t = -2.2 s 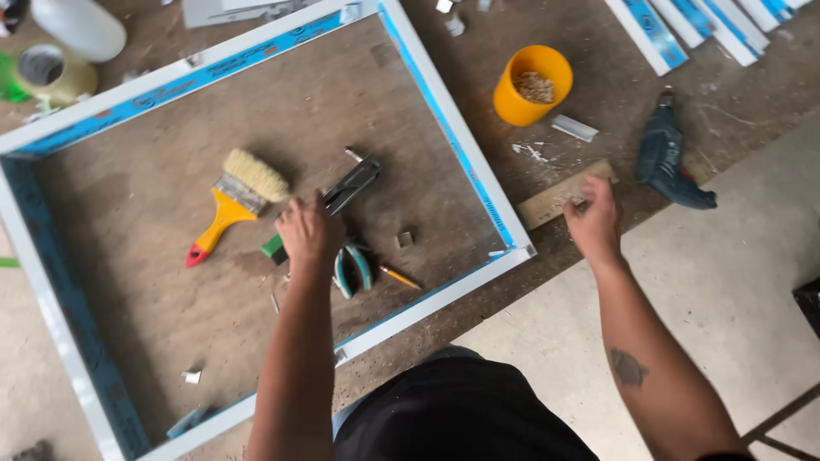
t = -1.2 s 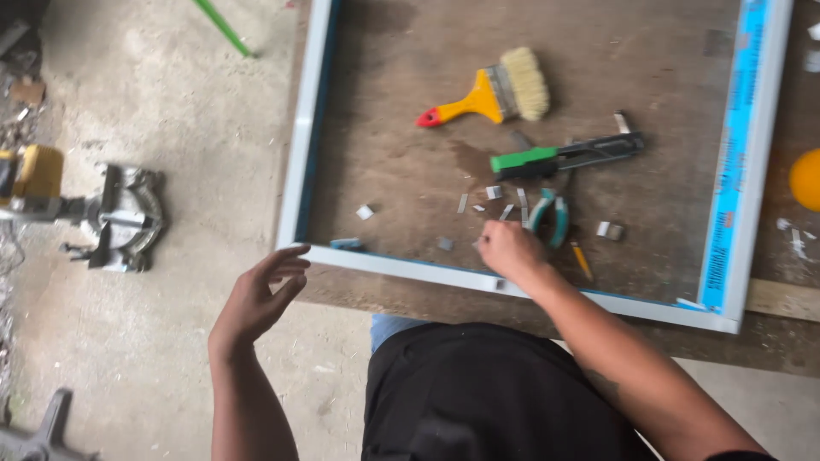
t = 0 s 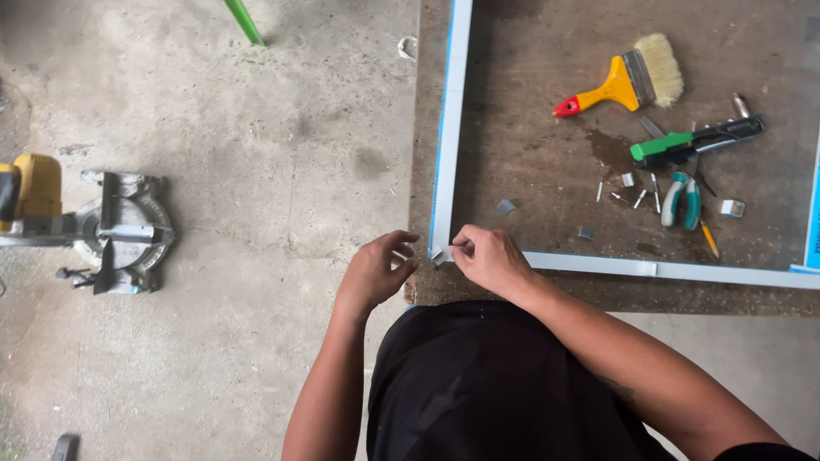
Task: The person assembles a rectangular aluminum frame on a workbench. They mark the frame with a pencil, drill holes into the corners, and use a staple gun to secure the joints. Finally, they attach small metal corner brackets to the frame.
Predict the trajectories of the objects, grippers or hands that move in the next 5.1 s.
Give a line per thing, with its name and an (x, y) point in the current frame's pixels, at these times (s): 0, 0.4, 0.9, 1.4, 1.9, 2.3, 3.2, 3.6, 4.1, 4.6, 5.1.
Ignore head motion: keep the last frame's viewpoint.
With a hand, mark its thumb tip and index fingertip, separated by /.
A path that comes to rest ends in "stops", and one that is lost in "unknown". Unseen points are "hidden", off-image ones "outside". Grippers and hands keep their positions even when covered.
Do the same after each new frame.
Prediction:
short square aluminum tube piece: (733, 207) (733, 207) (733, 207) (733, 207) (733, 207) (733, 207) (714, 209) (744, 209) (558, 197) (468, 217) (468, 217)
left hand: (416, 266)/(417, 242) (414, 270)/(415, 251) (393, 277)/(395, 251) (387, 275)/(387, 253) (389, 271)/(389, 249) (381, 267)/(384, 239) (473, 242)/(469, 215) (453, 250)/(428, 226) (428, 284)/(405, 258) (340, 309)/(338, 282) (340, 316)/(344, 296)
right hand: (454, 250)/(454, 248) (438, 261)/(435, 244) (440, 266)/(441, 241) (438, 262)/(440, 249) (443, 263)/(443, 248) (490, 255)/(496, 230) (704, 223)/(719, 197) (737, 217)/(756, 205) (555, 209)/(564, 190) (473, 230)/(476, 200) (434, 265)/(433, 243)

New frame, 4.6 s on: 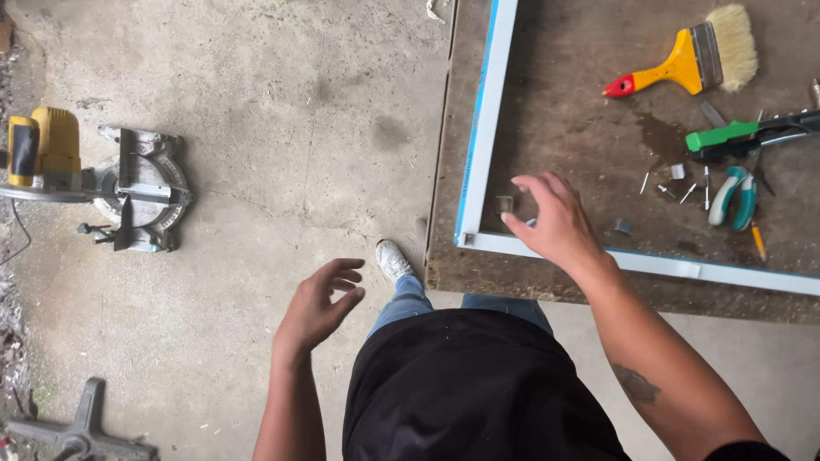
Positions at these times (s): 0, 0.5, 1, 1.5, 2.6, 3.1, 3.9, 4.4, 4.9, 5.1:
short yellow pencil: (758, 239) (758, 239) (758, 239) (758, 239) (758, 239) (758, 239) (758, 239) (758, 239) (758, 242) (742, 231)
left hand: (366, 293)/(363, 263) (361, 295)/(366, 275) (329, 313)/(333, 301) (332, 312)/(336, 299) (333, 324)/(334, 309) (331, 325)/(332, 311) (332, 324)/(333, 309) (325, 313)/(327, 296) unknown
right hand: (508, 217)/(516, 186) (464, 251)/(465, 228) (462, 251)/(465, 229) (465, 248)/(467, 228) (469, 243)/(467, 230) (469, 242)/(468, 231) (468, 242)/(466, 229) (486, 250)/(489, 220) (758, 249)/(778, 240) (737, 236)/(756, 221)

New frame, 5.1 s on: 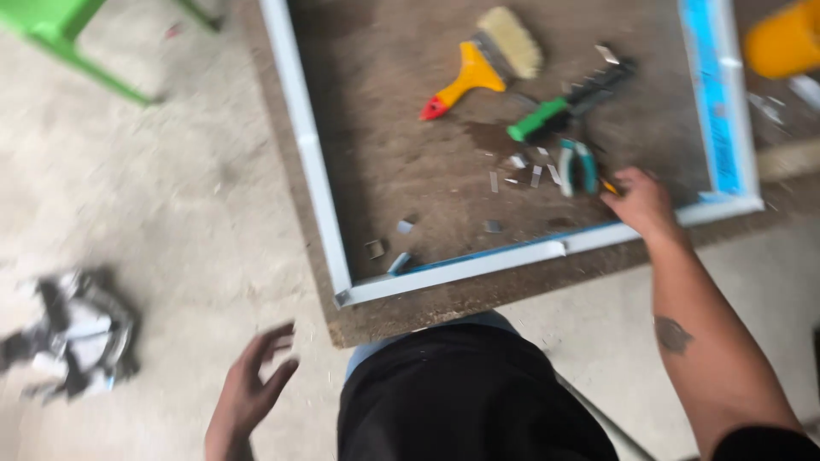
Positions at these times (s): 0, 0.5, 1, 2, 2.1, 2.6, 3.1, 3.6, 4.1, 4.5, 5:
short yellow pencil: (611, 187) (634, 167) (355, 300) (356, 300) (357, 299) (334, 339) (311, 379) (332, 414) (323, 411) (322, 405) (321, 404)
left hand: (296, 362)/(292, 330) (335, 323)/(313, 287) (334, 312)/(325, 283) (309, 315)/(309, 292) (300, 318)/(303, 298) (270, 390)/(305, 345) (289, 364)/(314, 341) (307, 405)/(326, 390) (299, 402)/(320, 388) stops
right hand: (605, 195)/(615, 175) (627, 183)/(631, 169) (346, 307)/(335, 287) (354, 294)/(347, 285) (355, 294)/(348, 285) (327, 383)/(342, 334) (347, 325)/(346, 303) (345, 303)/(345, 289) stops

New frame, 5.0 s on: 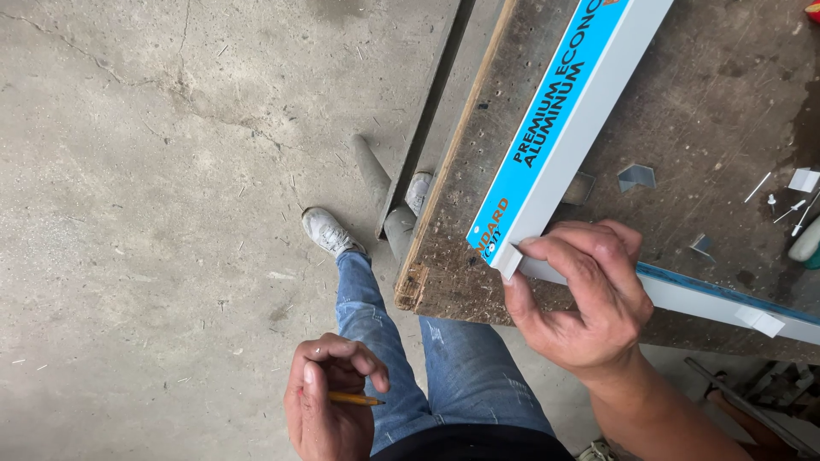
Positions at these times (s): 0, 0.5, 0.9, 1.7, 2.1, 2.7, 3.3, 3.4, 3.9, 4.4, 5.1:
short yellow pencil: (351, 398) (348, 408) (334, 411) (342, 415) (350, 395) (371, 399) (424, 394) (454, 409) (487, 313) (534, 264) (532, 267)
left hand: (310, 369)/(352, 354) (307, 377)/(350, 365) (311, 378)/(346, 366) (291, 377)/(340, 386) (307, 407)/(346, 386) (348, 402)/(383, 386) (413, 444)/(465, 403) (477, 450)/(512, 378) (513, 294)/(561, 267) (528, 295)/(537, 293) (521, 287)/(531, 311)
right hand: (511, 271)/(528, 245) (509, 268)/(526, 244) (510, 265)/(524, 243) (513, 258)/(518, 247) (514, 255)/(522, 245) (512, 266)/(524, 244) (513, 274)/(522, 247) (516, 275)/(519, 248) (520, 254)/(525, 243) (524, 247)/(526, 244) (526, 247)/(526, 246)

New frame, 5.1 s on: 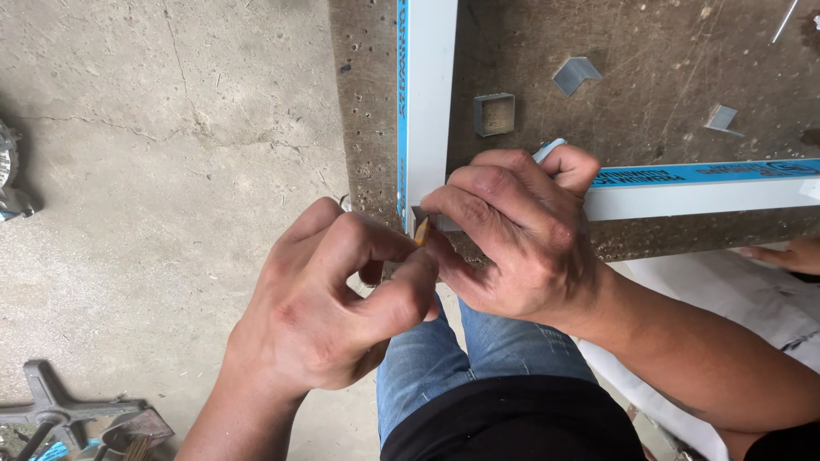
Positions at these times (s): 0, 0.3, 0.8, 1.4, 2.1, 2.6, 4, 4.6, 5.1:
short yellow pencil: (420, 234) (422, 230) (425, 228) (423, 228) (419, 242) (423, 232) (421, 233) (421, 226) (391, 265)
left hand: (410, 259)/(430, 280) (417, 255)/(431, 274) (418, 254)/(435, 272) (411, 257)/(443, 261) (417, 273)/(432, 292) (438, 267)/(435, 276) (425, 262)/(427, 274) (431, 259)/(430, 270) (378, 293)/(385, 303)

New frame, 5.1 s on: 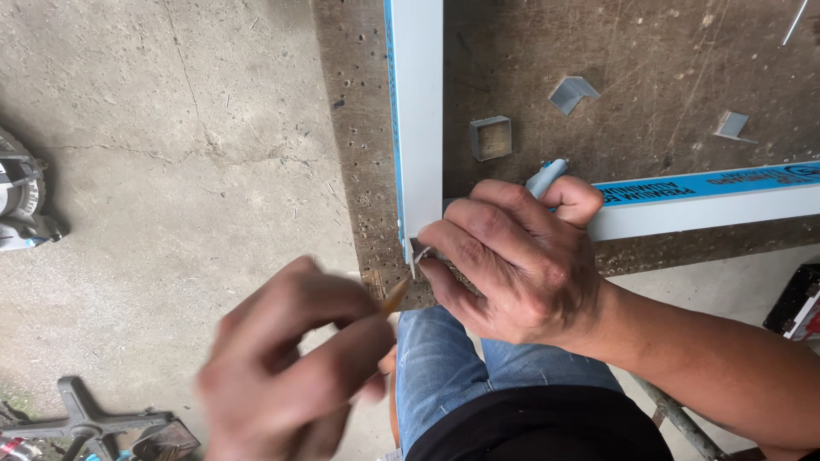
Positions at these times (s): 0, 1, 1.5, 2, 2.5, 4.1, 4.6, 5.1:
small aluminum angle bracket: (416, 254) (455, 234) (439, 220) (473, 151) outside (626, 99) stops
short yellow pencil: (391, 301) (274, 380) (308, 401) (271, 431) hidden (623, 76) stops
left hand: (379, 331)/(386, 340) (251, 389)/(269, 383) (286, 410)/(302, 408) (243, 447)/(262, 439) (695, 167)/(661, 162) (311, 422)/(299, 389) (360, 270)/(313, 235) (422, 273)/(371, 192)
right hand: (422, 247)/(429, 234) (425, 256)/(438, 225) (415, 275)/(427, 236) (485, 160)/(478, 180) outside outside unknown

